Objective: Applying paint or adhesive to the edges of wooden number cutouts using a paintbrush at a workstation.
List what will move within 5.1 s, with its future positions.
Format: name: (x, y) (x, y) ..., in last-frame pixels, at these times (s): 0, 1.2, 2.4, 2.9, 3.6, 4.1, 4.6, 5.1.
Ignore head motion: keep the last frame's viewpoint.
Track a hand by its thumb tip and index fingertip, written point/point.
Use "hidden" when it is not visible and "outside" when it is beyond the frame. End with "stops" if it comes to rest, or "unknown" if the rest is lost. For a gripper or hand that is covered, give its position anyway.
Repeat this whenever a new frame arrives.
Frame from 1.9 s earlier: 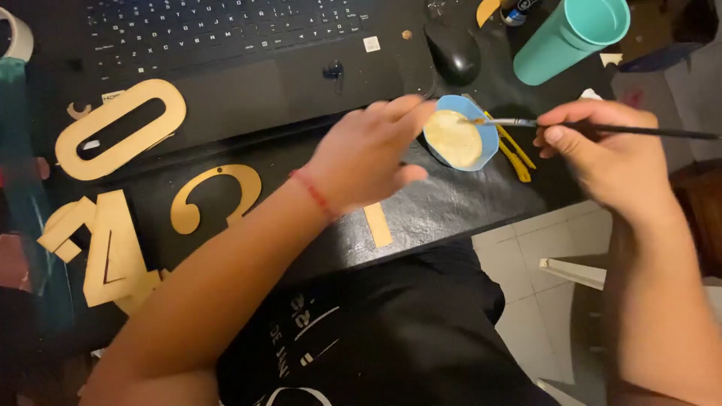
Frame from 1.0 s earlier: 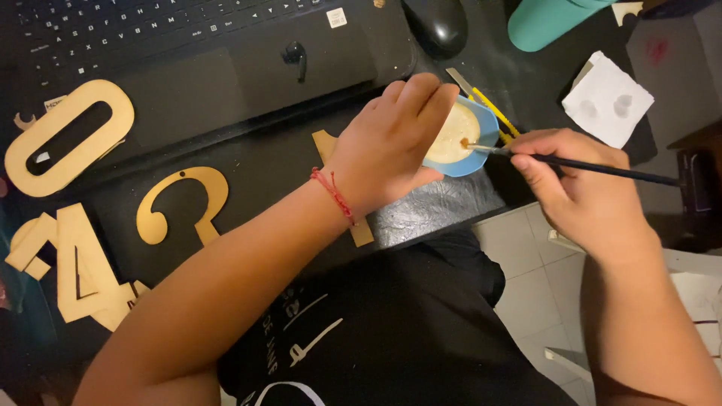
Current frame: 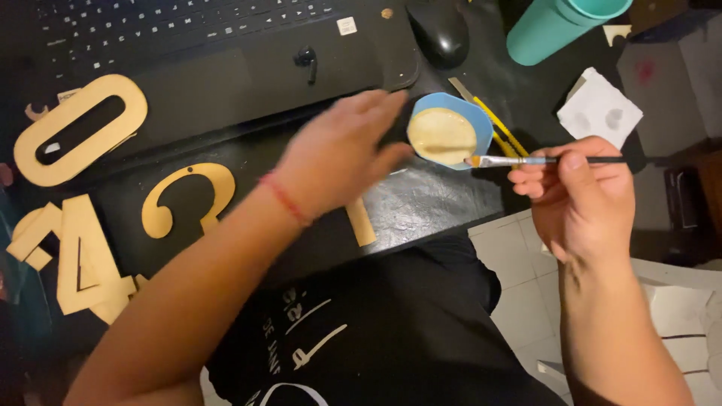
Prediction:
black-handled paintbrush: (547, 160) (425, 248) (416, 242) (408, 199) (415, 267) (401, 252) (394, 258) (414, 276)
wooden number 1 cutout: (358, 214) (344, 195) (322, 191) stops
left hand: (409, 152)/(403, 94) (292, 163)/(309, 158) (307, 139)/(317, 141) (311, 143)/(319, 142) (312, 141)/(321, 142) (309, 142)/(306, 154) (304, 142)/(311, 145) (306, 143)/(302, 153)
right hand: (569, 152)/(552, 157) (384, 238)/(383, 233) (367, 230)/(370, 227) (369, 189)/(375, 184) (370, 267)/(370, 262) (354, 258)/(357, 252) (349, 244)/(354, 239) (370, 265)/(370, 256)

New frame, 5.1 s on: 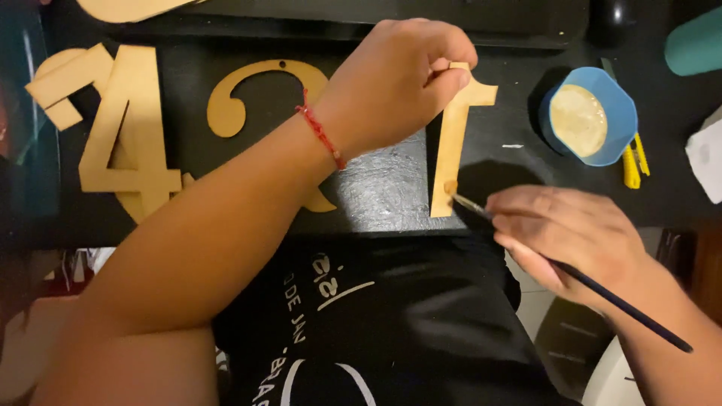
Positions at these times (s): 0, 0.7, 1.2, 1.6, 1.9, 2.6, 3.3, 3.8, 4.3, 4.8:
black-handled paintbrush: (566, 267) (585, 255) (559, 289) (566, 282) (537, 285) (536, 287) (578, 227) (568, 273) (595, 203) (586, 221)
left hand: (457, 71)/(445, 83) (456, 62)/(462, 80) (466, 59)/(469, 64) (454, 59)/(446, 81) (454, 65)/(469, 58) (457, 66)/(460, 65) (454, 73)/(451, 84) (453, 66)/(451, 83) (453, 65)/(439, 79) (462, 68)/(443, 82)
right hand: (501, 240)/(498, 229) (522, 222)/(527, 221) (504, 251)/(506, 240) (510, 259)/(504, 251) (475, 252)/(474, 244) (471, 257)/(476, 249) (507, 211)/(507, 213) (499, 250)/(501, 239) (527, 162)/(527, 160) (499, 188)/(502, 181)

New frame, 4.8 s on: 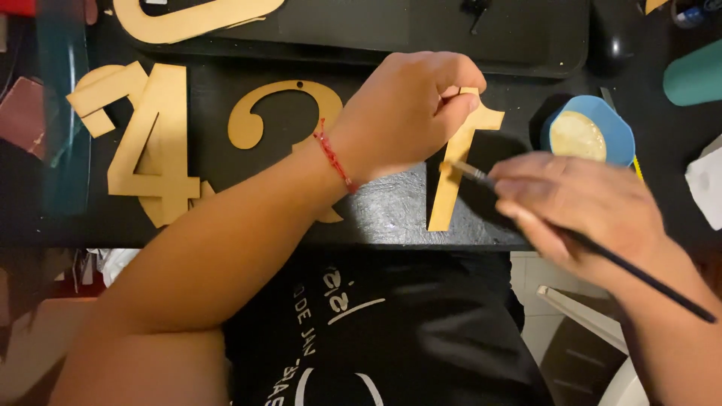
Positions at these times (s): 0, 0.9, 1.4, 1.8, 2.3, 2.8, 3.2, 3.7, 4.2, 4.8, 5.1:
black-handled paintbrush: (578, 239) (683, 146) (610, 154) (692, 128) outside (720, 181) (721, 146) outside outside outside outside
wooden number 1 cutout: (455, 160) (459, 167) (494, 191) (537, 158) (523, 141) (592, 98) (634, 82) (620, 77) (645, 99) (685, 154) (695, 163)
left hand: (464, 95)/(446, 107) (465, 90)/(472, 116) (497, 97)/(508, 53) (509, 167)/(536, 188) (501, 168)/(512, 169) (578, 130)/(599, 122) (622, 103)/(628, 100) (615, 96)/(614, 98) (638, 136)/(624, 137) (679, 166)/(653, 193) (671, 171)/(649, 204)
right hand: (496, 206)/(500, 199) (681, 128)/(667, 129) (545, 158)/(552, 165) (620, 115)/(634, 122) outside (684, 160)/(669, 163) (684, 127)/(654, 134) (699, 110)/(656, 123) outside outside outside

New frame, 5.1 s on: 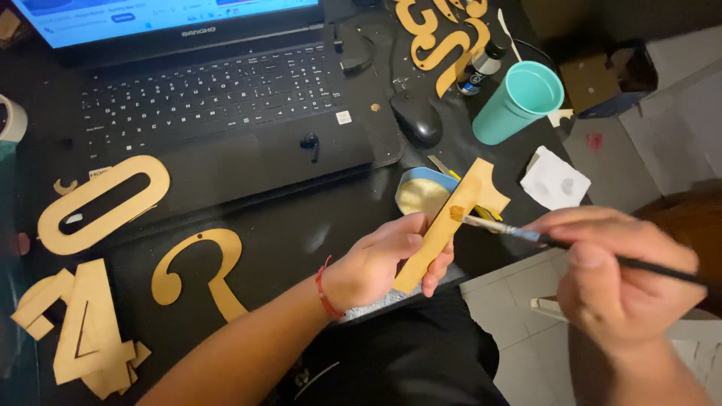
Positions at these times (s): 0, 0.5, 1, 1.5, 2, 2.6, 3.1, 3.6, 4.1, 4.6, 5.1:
black-handled paintbrush: (587, 251) (590, 262) (594, 297) (538, 288) (613, 226) (622, 301) (614, 264) (620, 258) (601, 181) (513, 217) (516, 182)
wooden number 1 cutout: (444, 226) (443, 228) (446, 230) (445, 228) (446, 233) (443, 230) (444, 227) (453, 238) (408, 177) (411, 183) (418, 185)
left hand: (424, 240)/(442, 256) (424, 243)/(439, 257) (427, 245)/(443, 259) (426, 235)/(444, 256) (426, 251)/(443, 260) (423, 245)/(434, 258) (420, 248)/(436, 259) (430, 254)/(442, 273) (391, 205)/(411, 200) (395, 208)/(412, 205) (400, 211)/(416, 215)
right hand: (582, 240)/(564, 234) (554, 249)/(541, 239) (540, 274)/(529, 263) (512, 288)/(515, 265) (585, 205)/(575, 198) (583, 284)/(570, 269) (587, 250)/(578, 233) (587, 248)/(585, 251) (637, 171)/(609, 178) (482, 214)/(481, 212) (484, 188)/(472, 204)

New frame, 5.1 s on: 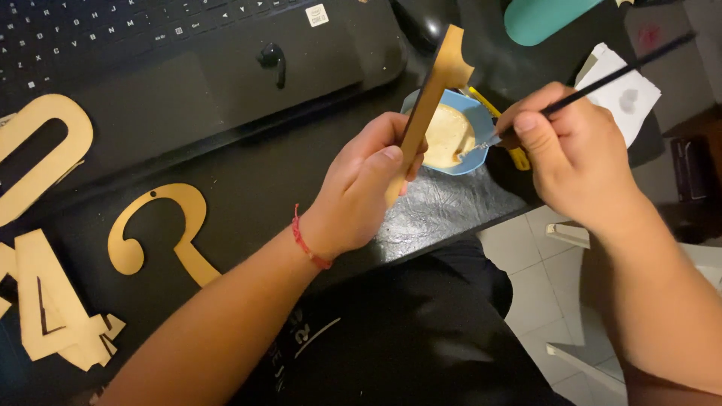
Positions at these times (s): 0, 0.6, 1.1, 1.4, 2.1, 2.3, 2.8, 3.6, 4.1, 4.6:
black-handled paintbrush: (570, 99) (579, 118) (588, 111) (593, 138) (568, 128) (549, 118) (555, 134) (676, 134) (706, 148) (711, 186)
wooden number 1 cutout: (423, 113) (424, 113) (423, 110) (425, 119) (415, 119) (420, 122) (422, 122) (444, 157) (425, 143) (431, 153)
left hand: (398, 153)/(421, 157) (396, 155)/(415, 163) (394, 153)/(414, 165) (397, 158)/(417, 169) (392, 152)/(420, 158) (395, 156)/(419, 165) (396, 160)/(416, 165) (407, 192)/(438, 192) (397, 171)/(432, 180) (406, 177)/(437, 189)
right hand: (520, 110)/(500, 134) (510, 129)/(503, 141) (586, 89)/(566, 114) (650, 123)/(610, 130) (514, 139)/(514, 139) (498, 142)/(487, 152) (498, 152)/(496, 144) (710, 139)/outside (721, 136)/outside (683, 160)/(680, 176)

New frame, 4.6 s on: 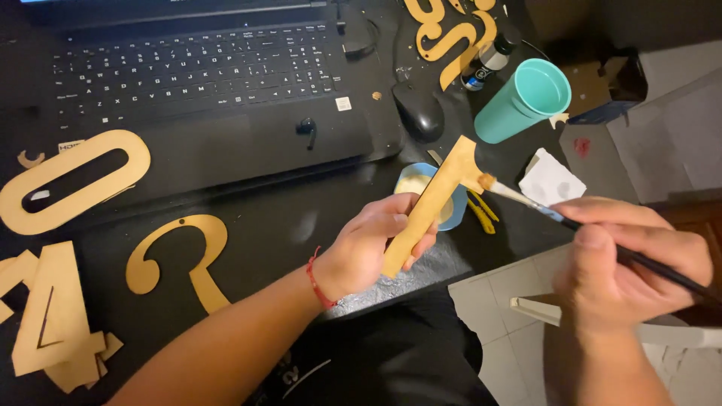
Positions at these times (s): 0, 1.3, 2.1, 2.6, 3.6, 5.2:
black-handled paintbrush: (602, 240) (597, 258) (623, 233) (619, 210) (635, 215) (621, 294)
wooden number 1 cutout: (429, 206) (434, 214) (437, 222) (446, 236) (443, 231) (446, 229)
left hand: (411, 221)/(430, 234) (410, 220)/(433, 243) (409, 235)/(433, 251) (419, 247)/(436, 268) (414, 243)/(434, 261) (421, 244)/(439, 262)
right hand: (584, 222)/(587, 235) (560, 243)/(579, 241) (603, 246)/(608, 247) (626, 225)/(632, 212) (671, 219)/(640, 214) (565, 248)/(558, 241)

